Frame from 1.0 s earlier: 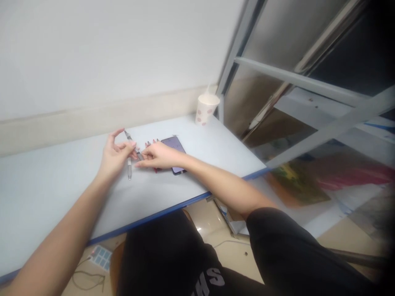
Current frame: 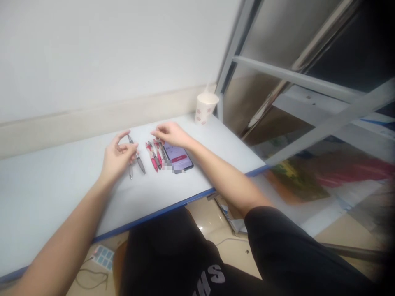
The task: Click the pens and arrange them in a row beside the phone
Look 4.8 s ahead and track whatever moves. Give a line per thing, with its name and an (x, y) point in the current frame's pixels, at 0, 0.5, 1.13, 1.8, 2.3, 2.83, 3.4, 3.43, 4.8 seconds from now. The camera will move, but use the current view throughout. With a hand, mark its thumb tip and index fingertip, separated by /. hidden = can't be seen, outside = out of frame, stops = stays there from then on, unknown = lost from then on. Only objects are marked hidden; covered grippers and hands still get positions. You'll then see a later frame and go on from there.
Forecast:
clear pen with gray grip: (136, 154) (138, 161) (140, 157) (148, 158) (146, 159) (148, 161) stops
white pen: (130, 170) (130, 170) (130, 170) (130, 170) (130, 170) (130, 170) (130, 143) (130, 143) (146, 144)
left hand: (142, 145)/(134, 134) (145, 147)/(140, 140) (145, 146)/(139, 138) (152, 145)/(148, 140) (151, 144)/(147, 144) (135, 147)/(132, 144) (128, 136)/(122, 133) (129, 136)/(122, 134) (137, 147)/(139, 156)
right hand: (151, 132)/(161, 140) (152, 132)/(162, 140) (150, 135)/(159, 142) (151, 141)/(154, 144) (150, 141)/(153, 145) (147, 141)/(148, 146) (136, 153)/(148, 156) (136, 151)/(149, 155) (152, 145)/(153, 146)

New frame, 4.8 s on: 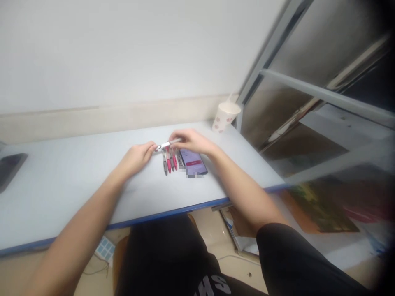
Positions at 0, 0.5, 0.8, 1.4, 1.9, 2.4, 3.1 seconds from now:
white pen: (167, 145) (162, 147) (163, 144) (168, 137) stops
right hand: (170, 146)/(170, 147) (167, 147)/(171, 151) (168, 146)/(171, 147) (174, 129)/(174, 129) (176, 123)/(177, 124) stops

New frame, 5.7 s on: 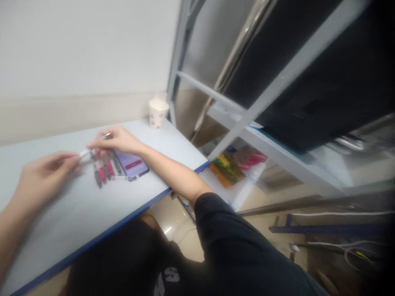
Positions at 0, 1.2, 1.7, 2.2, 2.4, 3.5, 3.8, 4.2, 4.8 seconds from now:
white pen: (86, 152) (63, 151) (71, 155) (84, 156) (71, 158) (69, 169) (80, 170) (85, 174) (87, 172)
left hand: (77, 161)/(77, 160) (61, 151)/(58, 153) unknown
right hand: (80, 150)/(92, 152) (89, 151)/(88, 140) (87, 149)/(95, 151) (110, 139)/(121, 153) (154, 149)/(153, 158) (172, 145)/(172, 155) (171, 148)/(170, 157) (157, 163)/(161, 168) (158, 161)/(161, 167)

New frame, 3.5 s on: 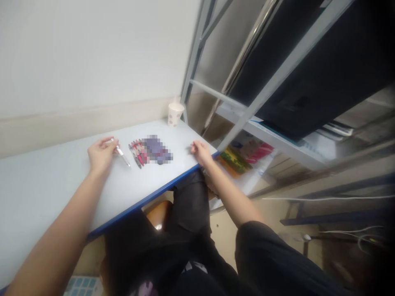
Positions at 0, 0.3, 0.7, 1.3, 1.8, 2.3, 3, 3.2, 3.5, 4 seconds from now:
white pen: (121, 154) (126, 155) (131, 159) (131, 158) (130, 157) (129, 157) (125, 158) (126, 155) (128, 156) (131, 160)
smartphone with purple screen: (157, 150) (157, 150) (157, 150) (157, 150) (163, 147) (168, 140) stops
left hand: (119, 139)/(114, 138) (125, 141)/(120, 139) (133, 143)/(126, 143) (129, 143)/(124, 142) (132, 144)/(125, 143) (128, 143)/(123, 142) (121, 141)/(117, 141) (121, 141)/(117, 140) (124, 142)/(121, 142) (129, 144)/(126, 145)
right hand: (192, 136)/(192, 145) (191, 138)/(190, 146) (181, 151)/(184, 155) (181, 150)/(183, 155) (158, 166)/(159, 137) (166, 150)/(164, 136) (147, 155)/(143, 151) (148, 150)/(146, 147) (149, 161)/(151, 160) (151, 164)/(156, 166)

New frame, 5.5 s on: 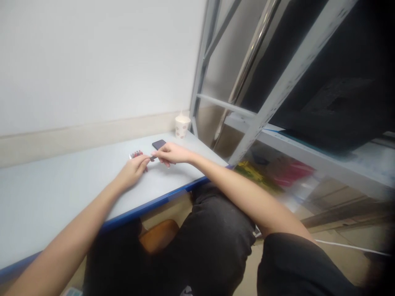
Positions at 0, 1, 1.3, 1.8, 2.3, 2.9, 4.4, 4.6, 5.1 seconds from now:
dark gray pen: (153, 156) (145, 159) (148, 156) (148, 160) (144, 153) (145, 162) (142, 157) (136, 152) (143, 149)
left hand: (148, 159)/(152, 162) (150, 161)/(148, 166) (143, 156)/(143, 169) (146, 157)/(138, 171) unknown
right hand: (149, 154)/(163, 163) (140, 150)/(153, 163) (146, 151)/(157, 158) (148, 163)/(151, 165) (142, 158)/(151, 162) (147, 164)/(151, 163) (146, 151)/(144, 149) (140, 146)/(138, 141) (142, 135)/(155, 145)

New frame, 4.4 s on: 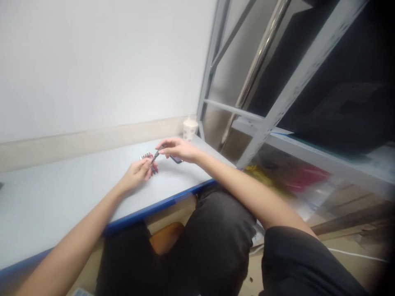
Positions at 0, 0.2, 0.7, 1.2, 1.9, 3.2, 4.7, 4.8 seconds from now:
dark gray pen: (154, 158) (150, 153) (155, 151) (153, 150) (157, 148) (161, 147) (159, 157) (159, 158)
right hand: (159, 153)/(157, 150) (155, 147)/(153, 143) (155, 137)/(167, 147) (158, 139)/(154, 139) (161, 134)/(159, 133) (167, 133)/(166, 133) (160, 160)/(158, 156) (160, 162)/(158, 162)

